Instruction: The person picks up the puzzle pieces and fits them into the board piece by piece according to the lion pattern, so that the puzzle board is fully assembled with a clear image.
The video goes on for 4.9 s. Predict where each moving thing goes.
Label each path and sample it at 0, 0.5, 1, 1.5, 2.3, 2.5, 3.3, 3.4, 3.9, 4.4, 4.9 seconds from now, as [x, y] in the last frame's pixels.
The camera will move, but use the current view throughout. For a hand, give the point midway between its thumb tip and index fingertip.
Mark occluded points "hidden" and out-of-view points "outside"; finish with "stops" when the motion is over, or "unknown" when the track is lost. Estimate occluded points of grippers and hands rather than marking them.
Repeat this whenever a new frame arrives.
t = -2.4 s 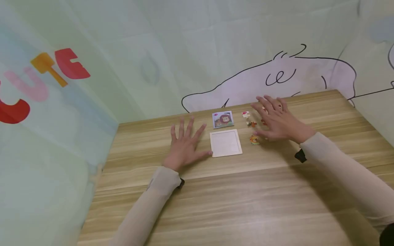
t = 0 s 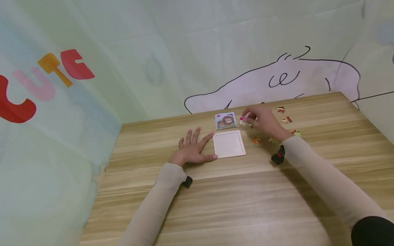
white puzzle piece with pink mark: [244, 121] [233, 127] [224, 135] [220, 137] stops
right hand: [236, 118] [225, 123] [216, 131] [213, 133] [212, 134] [212, 135] [236, 117] [240, 115] [254, 109] [256, 111] [257, 110]

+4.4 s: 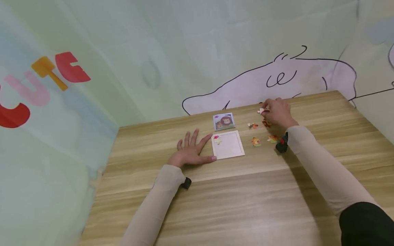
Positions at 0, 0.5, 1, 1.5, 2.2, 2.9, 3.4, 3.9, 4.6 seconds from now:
puzzle piece with brown mane top: [263, 111] [262, 111] [257, 115] [244, 122] [230, 133] [224, 138] stops
right hand: [254, 111] [255, 111] [248, 116] [237, 121] [222, 130] [217, 135] [217, 136] [218, 135] [247, 110]

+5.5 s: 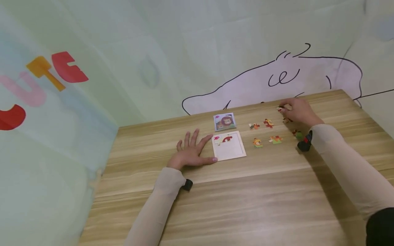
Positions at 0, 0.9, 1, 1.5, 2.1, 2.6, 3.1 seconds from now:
puzzle piece with dark corner: [281, 109] [276, 110] [274, 111] [264, 116] [251, 129] [240, 137] [236, 137]
right hand: [271, 108] [267, 107] [265, 107] [255, 114] [242, 127] [233, 132] [228, 133]

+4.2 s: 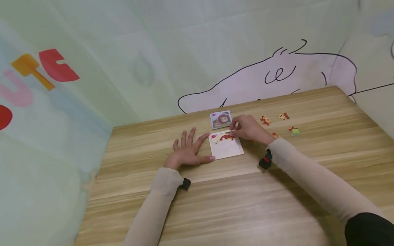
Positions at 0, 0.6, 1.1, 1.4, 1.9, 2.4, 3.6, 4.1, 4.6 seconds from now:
right hand: [223, 132] [227, 128] [242, 118] [245, 119] [243, 123] [243, 123] [244, 122] [245, 122] [242, 119]

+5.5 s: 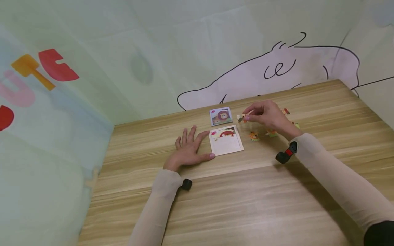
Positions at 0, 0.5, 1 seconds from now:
green and orange puzzle piece: [242, 118] [236, 124] [228, 131]
right hand: [236, 117] [231, 122] [223, 129]

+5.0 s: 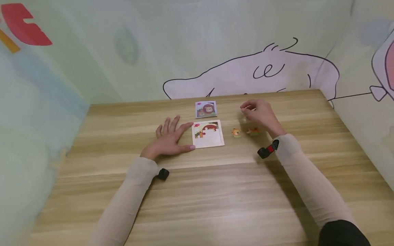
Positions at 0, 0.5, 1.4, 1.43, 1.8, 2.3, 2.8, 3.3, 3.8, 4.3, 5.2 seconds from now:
red and yellow lion face puzzle piece: hidden [248, 115] [249, 114] [249, 114] [249, 114] [242, 113] [233, 116] [224, 121] [214, 127] [208, 132] [206, 133]
right hand: [234, 109] [241, 111] [240, 114] [240, 114] [242, 111] [234, 110] [227, 113] [217, 118] [206, 124] [201, 128] [200, 130]

